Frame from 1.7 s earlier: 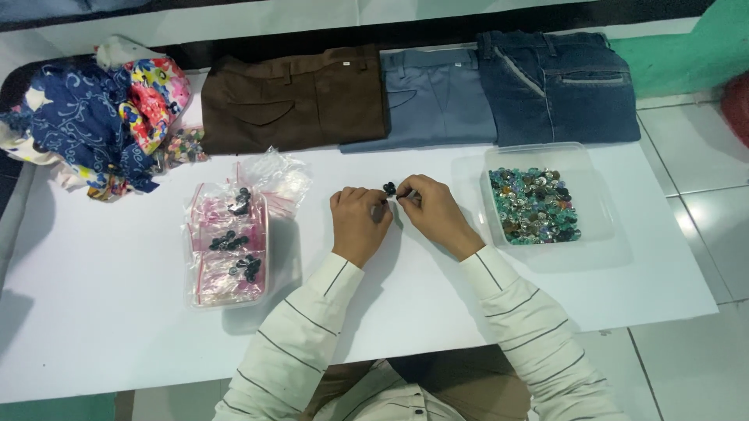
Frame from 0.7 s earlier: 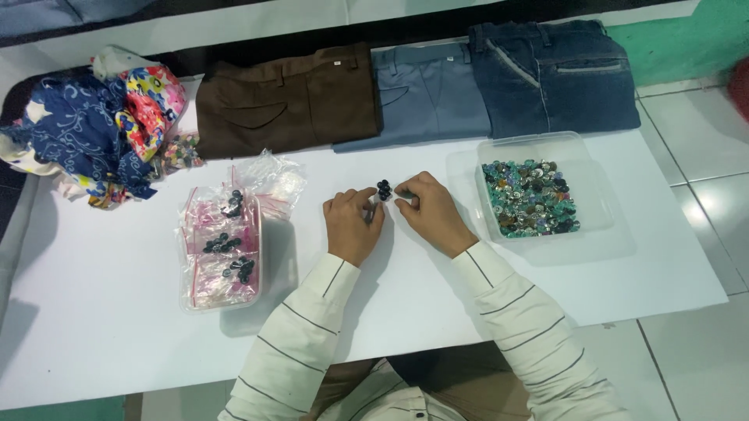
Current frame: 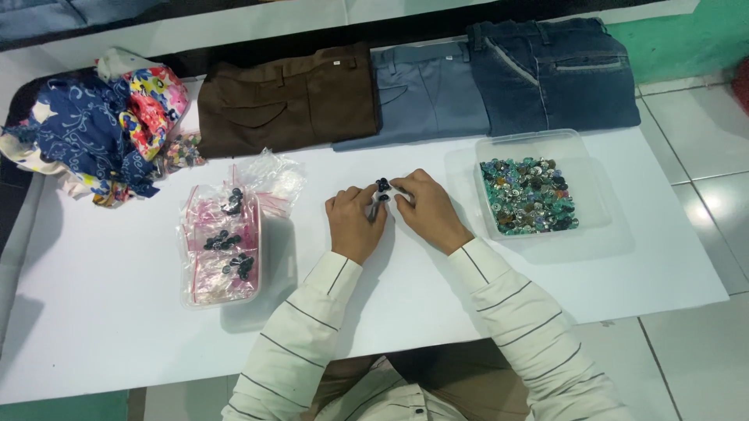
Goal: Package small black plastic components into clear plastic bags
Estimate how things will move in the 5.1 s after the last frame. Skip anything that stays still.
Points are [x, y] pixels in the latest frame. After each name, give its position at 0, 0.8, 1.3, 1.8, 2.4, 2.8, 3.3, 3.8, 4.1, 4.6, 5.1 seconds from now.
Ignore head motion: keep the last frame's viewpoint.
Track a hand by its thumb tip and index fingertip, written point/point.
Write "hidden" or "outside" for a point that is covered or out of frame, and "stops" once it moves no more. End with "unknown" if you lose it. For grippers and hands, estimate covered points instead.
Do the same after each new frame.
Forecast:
left hand: [381, 207]/[378, 191] [377, 210]/[375, 187] [475, 218]/[493, 202] [519, 219]/[515, 218] [513, 188]/[514, 188] [511, 181]/[533, 170] [500, 163]/[518, 152] [510, 159]/[517, 151] [512, 162]/[513, 158] [488, 165]/[501, 156] [504, 170]/[520, 161]
right hand: [399, 196]/[391, 184] [408, 199]/[395, 175] [518, 211]/[511, 203] [545, 232]/[553, 248] [549, 228]/[549, 242] [549, 223]/[548, 235] [550, 206]/[542, 194] [541, 203]/[536, 190] [515, 190]/[508, 176] [514, 187]/[507, 186] [545, 178]/[534, 162]

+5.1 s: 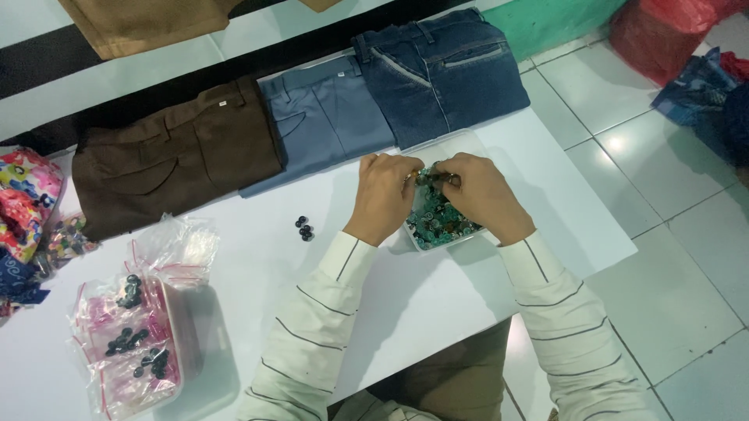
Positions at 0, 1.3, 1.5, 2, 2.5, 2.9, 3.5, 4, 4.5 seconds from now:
left hand: [410, 180]/[422, 169] [441, 184]/[450, 175] [439, 185]/[446, 178] [408, 194]/[415, 185] [409, 198]/[418, 190] [410, 199]/[418, 189] [413, 196]/[420, 185] [374, 201]/[377, 192] [279, 222]/[281, 215]
right hand: [447, 183]/[434, 168] [459, 183]/[454, 183] [460, 196]/[456, 197] [464, 189]/[461, 187] [451, 185]/[440, 172] [445, 194]/[437, 180] [442, 189]/[440, 179] [383, 196]/[374, 189] [298, 203]/[289, 200]

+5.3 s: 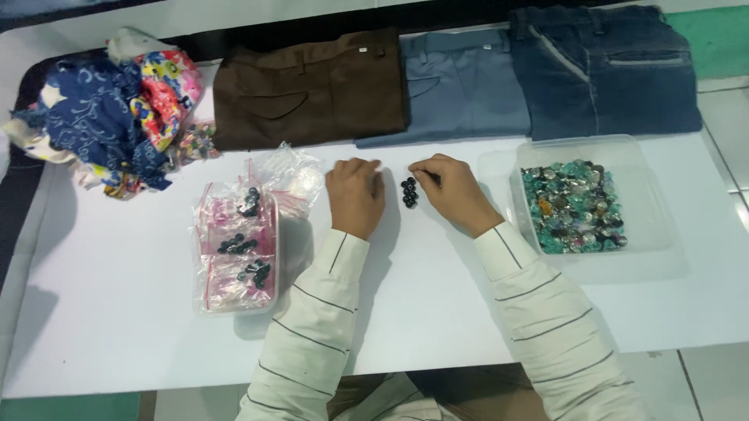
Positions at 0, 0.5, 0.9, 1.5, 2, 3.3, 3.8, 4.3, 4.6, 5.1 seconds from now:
small clear zip bag: hidden [294, 161] [386, 143] [422, 128] [400, 145] [387, 156] [394, 167] [379, 162] stops
left hand: [377, 177]/[379, 165] [293, 173]/[275, 151] [364, 155]/[373, 131] [406, 158]/[410, 157] [391, 155]/[399, 165] [405, 170]/[411, 153] [413, 178]/[406, 150] [397, 164]/[380, 136] [402, 170]/[385, 141] [401, 167]/[382, 142]
right hand: [418, 171]/[409, 170] [420, 175]/[412, 171] [423, 167]/[433, 124] [440, 140]/[436, 136] [402, 173]/[401, 159] [409, 169]/[405, 164] [408, 156]/[408, 167] [422, 190]/[404, 191] [421, 181]/[407, 181] [416, 191]/[409, 184]

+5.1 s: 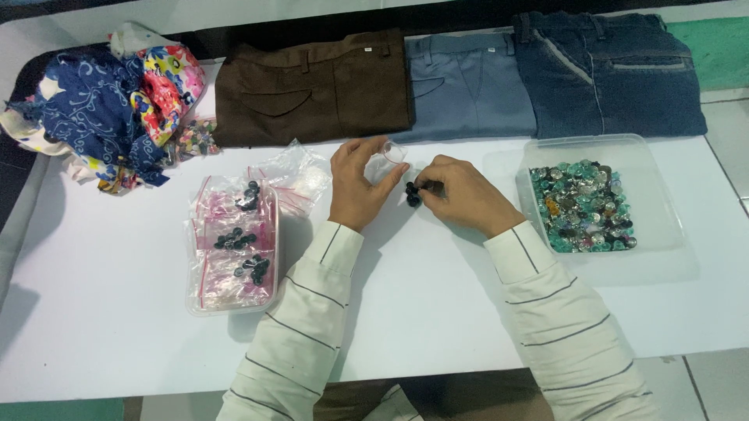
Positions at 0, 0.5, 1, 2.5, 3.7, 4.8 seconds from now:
cluster of small black buttons: [413, 194] [411, 194] [411, 196] [411, 196] [413, 195] [419, 159]
small clear zip bag: [385, 161] [386, 162] [389, 164] [390, 162] [390, 160] [401, 167]
left hand: [407, 166]/[387, 141] [409, 171]/[389, 143] [410, 174]/[391, 146] [411, 172]/[390, 143] [410, 165]/[392, 137] [420, 173]/[403, 147]
right hand: [421, 191]/[415, 184] [425, 190]/[422, 184] [426, 188]/[420, 180] [423, 172]/[412, 168] [428, 192]/[405, 195] [422, 160]/[412, 149]

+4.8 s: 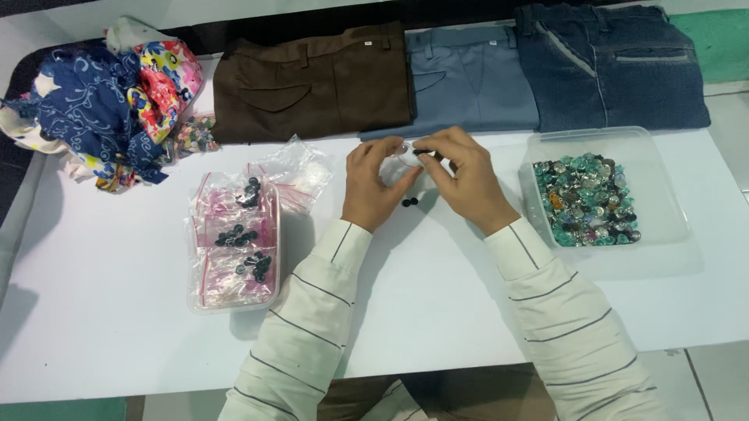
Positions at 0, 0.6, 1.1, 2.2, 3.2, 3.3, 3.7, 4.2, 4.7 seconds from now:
cluster of small black buttons: [419, 156] [406, 197] [417, 153] [413, 186] [198, 192] [202, 200] [204, 205] [207, 211] [207, 211]
small clear zip bag: [400, 164] [384, 156] [406, 164] [403, 167] [219, 185] [223, 191] [222, 198] [221, 206] [221, 206]
left hand: [419, 170]/[403, 143] [402, 155]/[377, 133] [427, 171]/[409, 142] [391, 159]/[388, 161] [207, 192]/[179, 167] [218, 198]/[193, 175] [278, 205]/[249, 178] [546, 206]/[551, 181] [565, 198]/[575, 186]
right hand: [422, 156]/[412, 146] [410, 204]/[399, 195] [418, 152]/[415, 138] [417, 177]/[416, 177] [239, 201]/[237, 170] [244, 209]/[243, 176] [306, 199]/[311, 176] [569, 178]/[567, 167] [634, 210]/[625, 200]

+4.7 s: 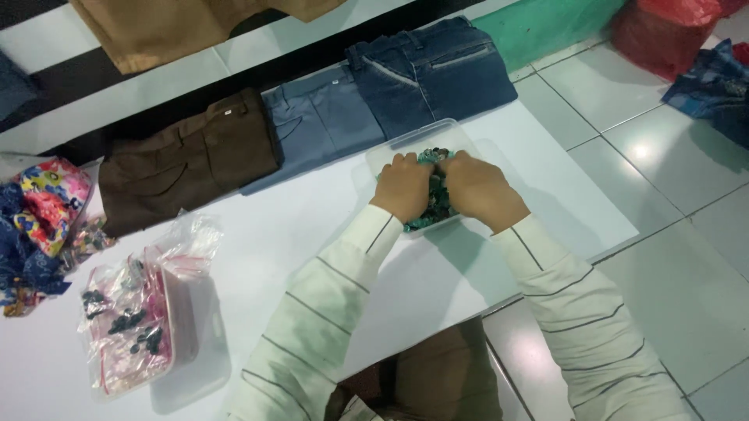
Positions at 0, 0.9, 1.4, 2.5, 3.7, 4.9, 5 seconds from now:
left hand: [416, 187]/[424, 174] [413, 169]/[415, 170] [401, 180]/[405, 181] [401, 172]/[408, 159] [393, 163]/[397, 151] [384, 175]/[387, 165] [383, 174]/[387, 164]
right hand: [456, 181]/[454, 175] [474, 167]/[466, 166] [446, 172]/[446, 176] [440, 168]/[432, 160] [429, 163]/[425, 168] [398, 181]/[398, 173] [416, 172]/[411, 176]

